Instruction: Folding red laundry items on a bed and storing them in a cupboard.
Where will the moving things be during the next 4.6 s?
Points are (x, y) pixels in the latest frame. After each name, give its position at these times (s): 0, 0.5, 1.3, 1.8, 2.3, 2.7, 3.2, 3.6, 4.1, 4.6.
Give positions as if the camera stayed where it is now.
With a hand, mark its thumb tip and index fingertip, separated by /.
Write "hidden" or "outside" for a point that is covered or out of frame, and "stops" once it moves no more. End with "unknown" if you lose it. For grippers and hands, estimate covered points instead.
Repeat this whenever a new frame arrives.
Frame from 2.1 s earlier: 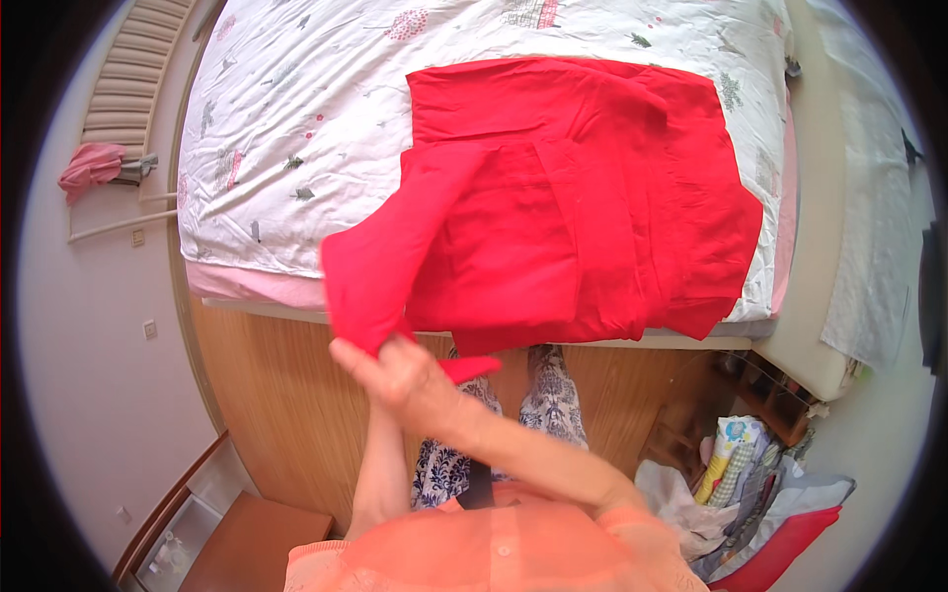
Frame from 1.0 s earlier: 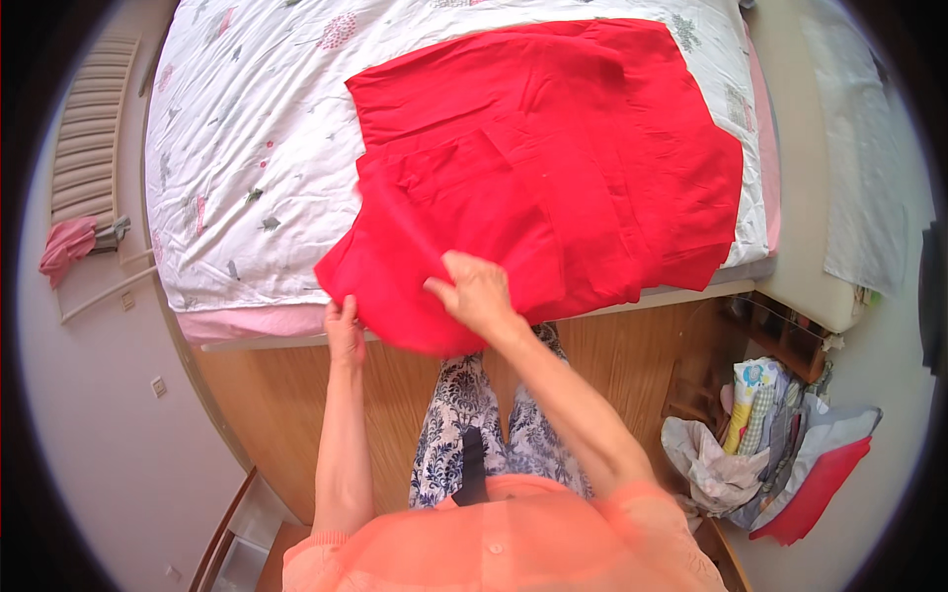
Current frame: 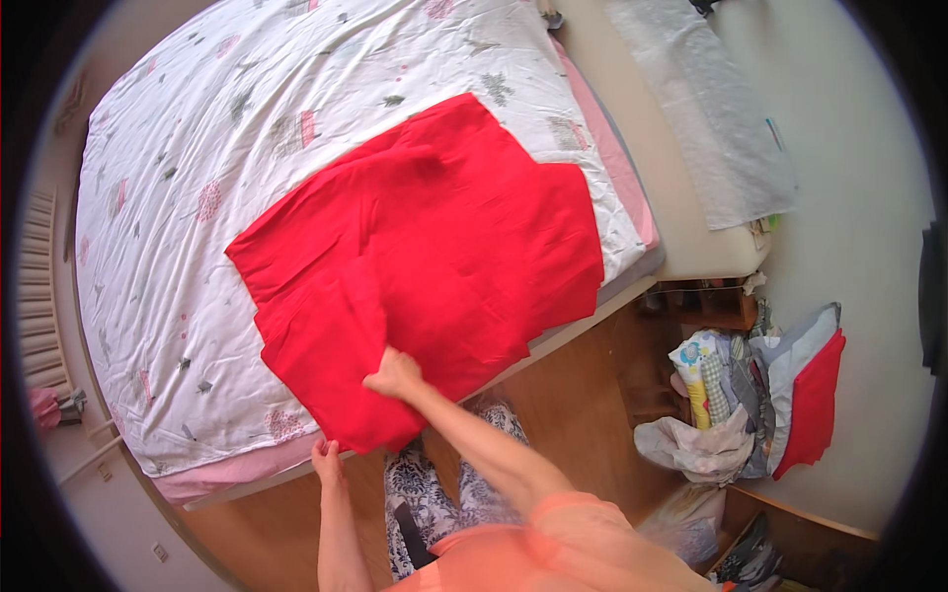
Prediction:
small red pillowcase: (344, 363) (514, 349) (627, 192) stops
large red embroidered duvet cover: (422, 244) (422, 244) (422, 244) (422, 244) (421, 282) (419, 287) (413, 281) (415, 269) (422, 261) (419, 261)
left hand: (335, 439)/(323, 435) (396, 423)/(387, 419) (512, 290)/(455, 307) (515, 310)/(466, 309) (521, 336)/(480, 321) (497, 344)/(481, 328) (404, 360)/(413, 357) (363, 371)/(378, 359) (406, 380)/(405, 370) (396, 379)/(388, 373)
right hand: (372, 376)/(383, 350) (536, 329)/(537, 298) (677, 235)/(678, 224) (540, 314)/(537, 298) (519, 314)/(516, 311) (501, 320)/(497, 312) (537, 295)/(535, 296) (538, 296)/(537, 297) (431, 384)/(430, 374) (507, 297)/(516, 285)

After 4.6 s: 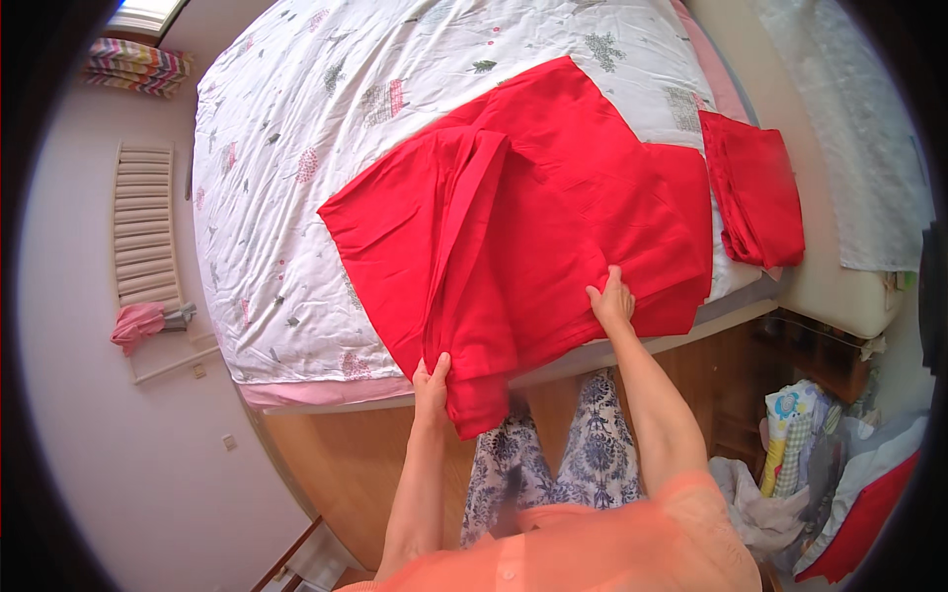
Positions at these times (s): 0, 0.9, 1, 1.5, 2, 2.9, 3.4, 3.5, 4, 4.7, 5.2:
large red embroidered duvet cover: (504, 237) (453, 278) (452, 284) (466, 263) (512, 265) (502, 244) (373, 289) stops
plain red bed sheet: (684, 215) (684, 215) (684, 215) (684, 215) (684, 215) (684, 215) (684, 215) (684, 215) (641, 235) (441, 297) (452, 289)
left hand: (445, 355)/(443, 346) (250, 434)/(246, 418) (232, 421)/(227, 409) (313, 369)/(317, 368) (314, 327)/(318, 324) (345, 414)/(348, 408) (489, 395)/(491, 387) (498, 399)/(499, 393) (485, 393)/(487, 385) (402, 392)/(405, 387) (399, 264)/(385, 239)
right hand: (591, 289)/(604, 279) (254, 456)/(246, 445) (268, 444)/(261, 433) (455, 338)/(465, 333) (423, 343)/(431, 344) (679, 258)/(700, 273) (512, 350)/(509, 345) (592, 329)/(596, 332) (656, 286)/(665, 278) (480, 443)/(480, 437) (502, 419)/(506, 418)

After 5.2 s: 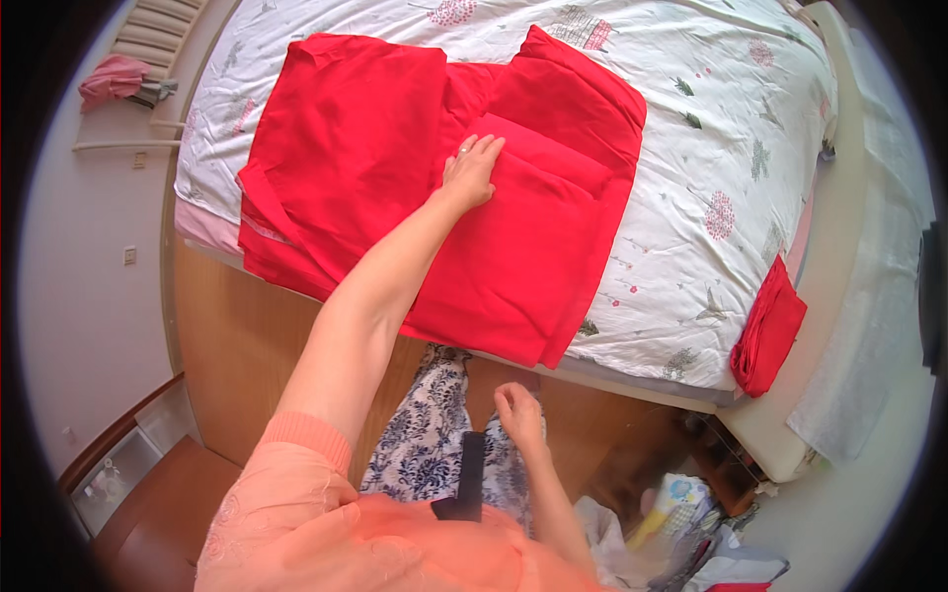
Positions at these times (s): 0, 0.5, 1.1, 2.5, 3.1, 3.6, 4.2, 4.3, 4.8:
plain red bed sheet: (511, 237) (501, 263) (484, 308) (468, 340) (487, 355) (515, 366) (507, 372) (510, 371) (501, 352)
left hand: (488, 179)/(494, 146) (490, 403)/(497, 396) (445, 509)/(455, 501) (475, 497)/(472, 467) (494, 494)/(502, 480) (498, 514)/(506, 505) (506, 511)/(511, 498) (507, 506)/(511, 491) (501, 474)/(517, 462)
right hand: (499, 395)/(501, 395) (567, 360)/(570, 354) (515, 317)/(516, 315) (493, 491)/(482, 483) (582, 468)/(565, 461) (681, 412)/(656, 404) (651, 425)/(618, 422) (637, 435)/(608, 430) (546, 529)/(528, 526)

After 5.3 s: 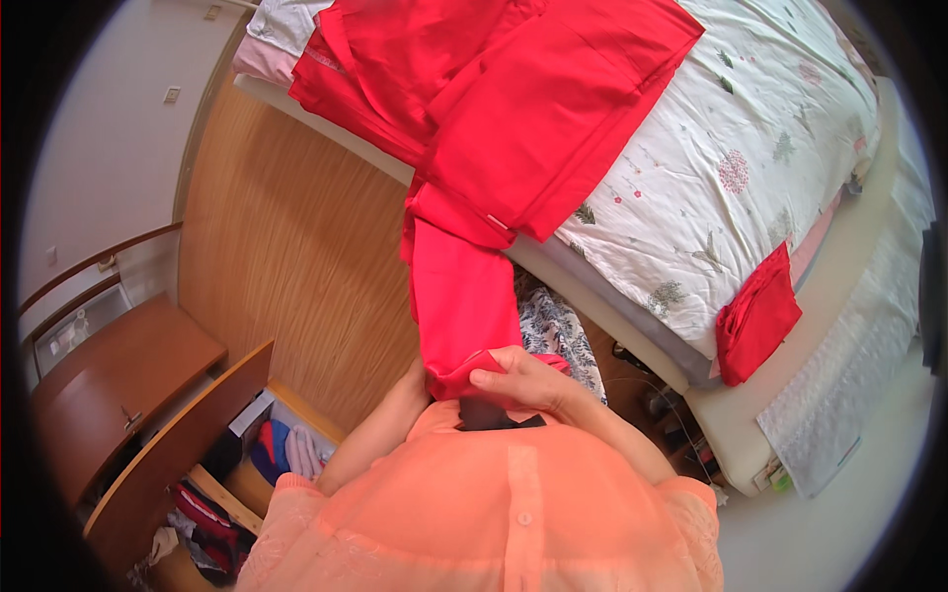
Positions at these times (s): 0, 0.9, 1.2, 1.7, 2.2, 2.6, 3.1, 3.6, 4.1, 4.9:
plain red bed sheet: (489, 200) (486, 229) (462, 233) (457, 232) (449, 220) (454, 231) (455, 215) (531, 128) (518, 142) (486, 206)
left hand: (464, 337)/(465, 324) (430, 361)/(429, 341) (421, 368)/(420, 351) (378, 393)/(389, 378) (375, 393)/(379, 378) (365, 394)/(372, 382) (312, 385)/(327, 367) (466, 86)/(493, 92) (386, 197)/(375, 196) (366, 293)/(374, 266)
right hand: (475, 378)/(458, 378) (654, 188)/(629, 183) (539, 269)/(522, 268) (376, 433)/(374, 430) (466, 221)/(482, 203) (420, 279)/(418, 268) (429, 264)/(428, 246) (443, 271)/(430, 276) (437, 268)/(437, 273) (488, 351)/(490, 335)

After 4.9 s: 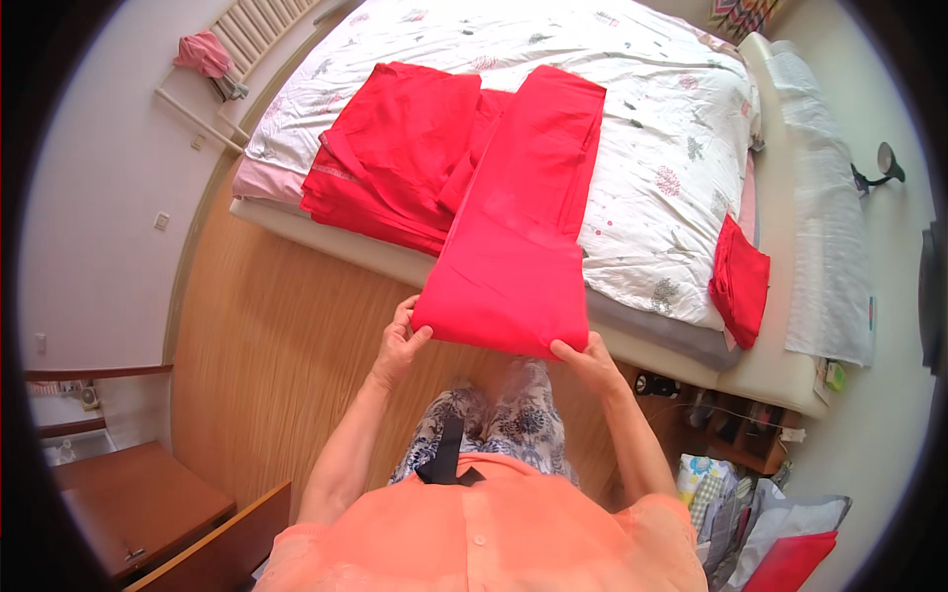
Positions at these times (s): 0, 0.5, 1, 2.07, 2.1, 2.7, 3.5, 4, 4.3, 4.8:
plain red bed sheet: (521, 222) (537, 256) (528, 262) (540, 212) (543, 206) (538, 200) (547, 213) (556, 136) (540, 173) (534, 168)
left hand: (431, 327)/(432, 306) (463, 355)/(463, 328) (444, 387)/(444, 355) (441, 361)/(443, 354) (441, 342)/(444, 335) (475, 267)/(460, 272) (487, 290)/(475, 282) (481, 104)/(480, 105) (486, 233)/(470, 235) (476, 213)/(468, 218)
right hand: (555, 345)/(550, 337) (564, 400)/(560, 388) (556, 420)/(569, 388) (589, 356)/(587, 345) (592, 339)/(590, 328) (560, 287)/(570, 292) (612, 310)/(611, 305) (627, 158)/(622, 159) (575, 227)/(582, 230) (556, 186)/(565, 203)

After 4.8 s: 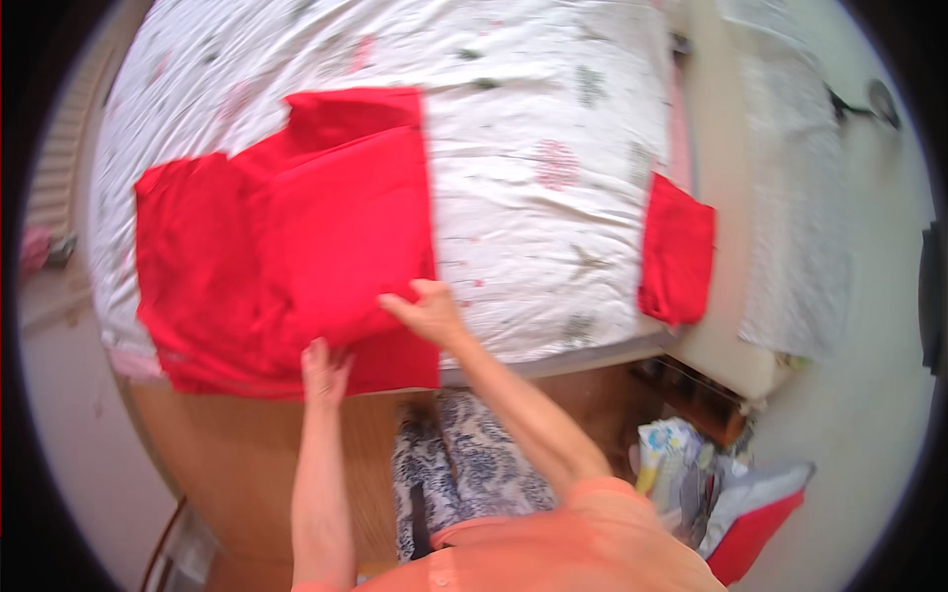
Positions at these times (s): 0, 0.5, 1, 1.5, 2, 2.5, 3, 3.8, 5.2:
large red embroidered duvet cover: (244, 274) (244, 274) (244, 274) (244, 274) (244, 274) (271, 264) (271, 297) (281, 283) (281, 289)
plain red bed sheet: (355, 237) (456, 401) (624, 409) (687, 259) stops
left hand: (318, 340)/(315, 335) (362, 451)/(355, 453) (567, 449)/(541, 466) (628, 372)/(624, 370) (339, 402)/(332, 403) (327, 323)/(298, 316) (478, 425)/(471, 385) (223, 402)/(224, 400) (169, 323)/(151, 303)
right hand: (386, 301)/(411, 303) (511, 438)/(507, 424) (718, 414)/(719, 399) (707, 360)/(708, 358) (548, 373)/(544, 368) (388, 380)/(393, 361) (475, 308)/(491, 282) (400, 298)/(398, 289) (272, 318)/(257, 319)

